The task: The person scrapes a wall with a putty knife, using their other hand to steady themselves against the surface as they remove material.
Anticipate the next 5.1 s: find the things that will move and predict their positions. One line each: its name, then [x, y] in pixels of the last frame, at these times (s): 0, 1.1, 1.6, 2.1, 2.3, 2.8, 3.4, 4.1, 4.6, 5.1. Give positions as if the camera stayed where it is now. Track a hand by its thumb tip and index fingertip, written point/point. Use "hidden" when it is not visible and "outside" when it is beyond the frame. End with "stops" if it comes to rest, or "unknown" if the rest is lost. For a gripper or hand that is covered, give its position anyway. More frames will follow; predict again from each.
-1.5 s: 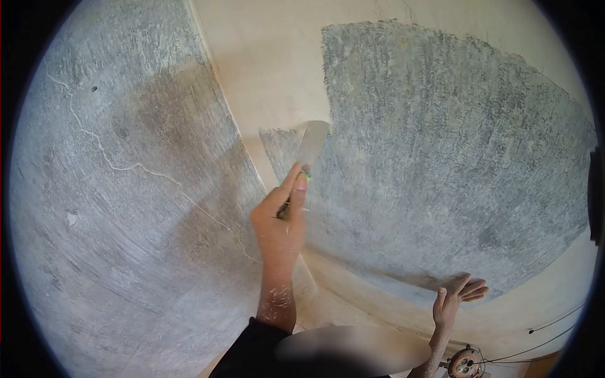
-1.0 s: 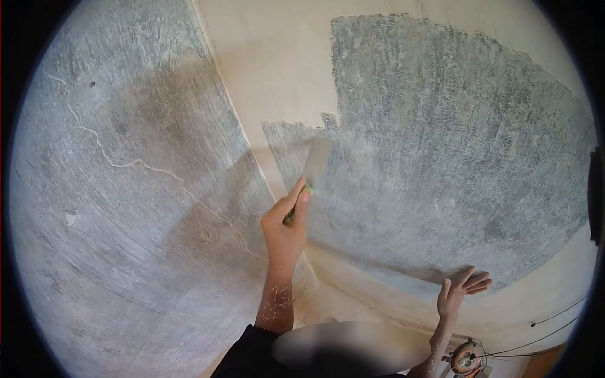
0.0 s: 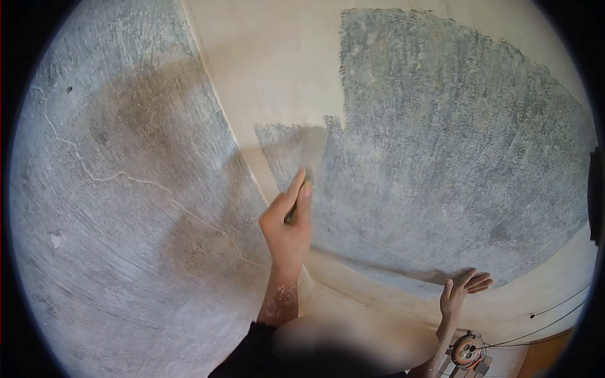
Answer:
putty knife with green handle: [309, 171] [308, 161] [305, 130] [314, 182] [311, 164] [320, 163] [330, 167] [322, 164] [306, 173] [306, 154]
left hand: [306, 196]/[298, 178] [310, 176]/[300, 155] [305, 158]/[295, 137] [310, 199]/[305, 179] [312, 184]/[304, 165] [318, 185]/[310, 164] [331, 187]/[322, 169] [317, 184]/[308, 164] [303, 188]/[296, 171] [307, 172]/[302, 154]

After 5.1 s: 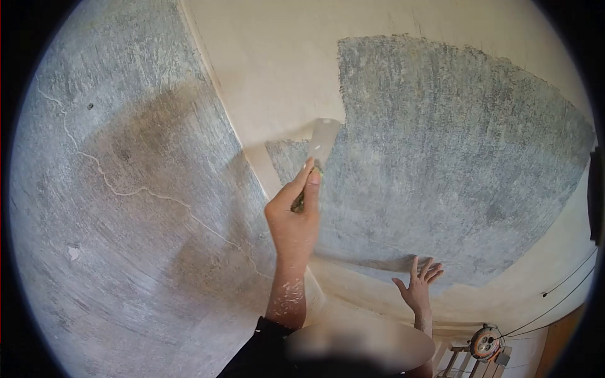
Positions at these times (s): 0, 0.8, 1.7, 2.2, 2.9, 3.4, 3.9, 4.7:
putty knife with green handle: [317, 163] [320, 170] [313, 95] [316, 111] [316, 155] [320, 190] [315, 178] [319, 175]
left hand: [319, 177]/[313, 163] [319, 183]/[312, 169] [316, 115]/[304, 104] [319, 126]/[307, 114] [319, 168]/[306, 156] [320, 200]/[311, 188] [316, 192]/[307, 180] [317, 190]/[311, 176]

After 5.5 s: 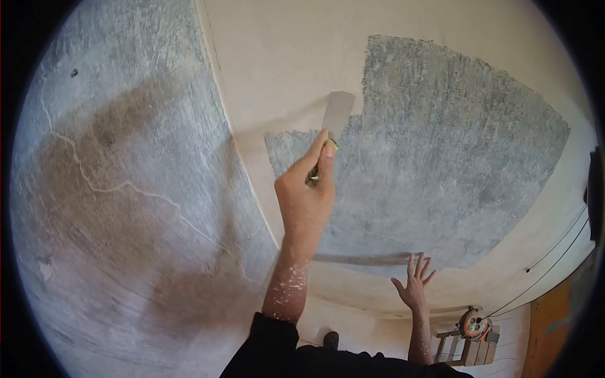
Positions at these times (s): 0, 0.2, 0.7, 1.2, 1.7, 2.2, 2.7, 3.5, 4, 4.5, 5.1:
putty knife with green handle: [331, 136] [334, 135] [332, 157] [346, 203] [357, 183] [361, 168] [362, 148] [350, 152] [354, 146] [357, 142] [363, 127]
left hand: [332, 153]/[324, 139] [334, 155]/[323, 141] [336, 173]/[324, 152] [349, 215]/[344, 217] [284, 192]/[286, 192] [270, 191]/[275, 192] [266, 193]/[269, 193] [268, 197]/[268, 195] [265, 202]/[268, 202] stops
right hand: [393, 281]/[414, 256] [394, 278]/[414, 254] [398, 281]/[418, 260] [334, 239]/[357, 212] [356, 210]/[367, 182] [353, 195]/[362, 165] [357, 176]/[365, 147] [346, 178]/[351, 147] [347, 178]/[352, 151] [350, 174]/[357, 147] [358, 153]/[366, 126]

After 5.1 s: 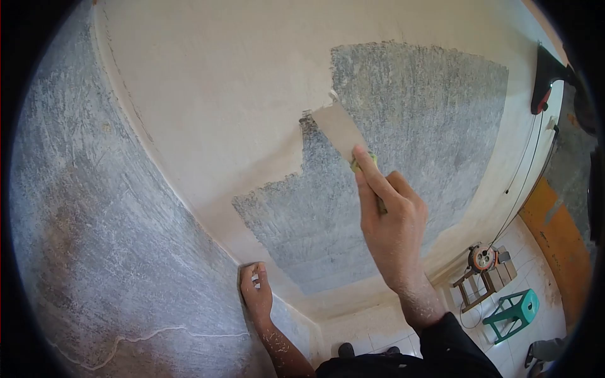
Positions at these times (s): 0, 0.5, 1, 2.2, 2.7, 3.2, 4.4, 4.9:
putty knife with green handle: [356, 153] [349, 156] [347, 170] [355, 156] [353, 129] [362, 160] [356, 115] [352, 104]
left hand: [262, 266]/[261, 266] [261, 268]/[260, 267] [263, 268]/[263, 267] [263, 271]/[264, 269] [266, 268]/[266, 267] [267, 273]/[265, 271] [267, 276]/[268, 274] [268, 278]/[267, 276]
right hand: [360, 182]/[360, 151] [352, 188]/[351, 158] [353, 194]/[349, 169] [362, 181]/[357, 156] [361, 157]/[356, 126] [365, 173]/[362, 147] [365, 142]/[362, 120] [362, 128]/[360, 111]

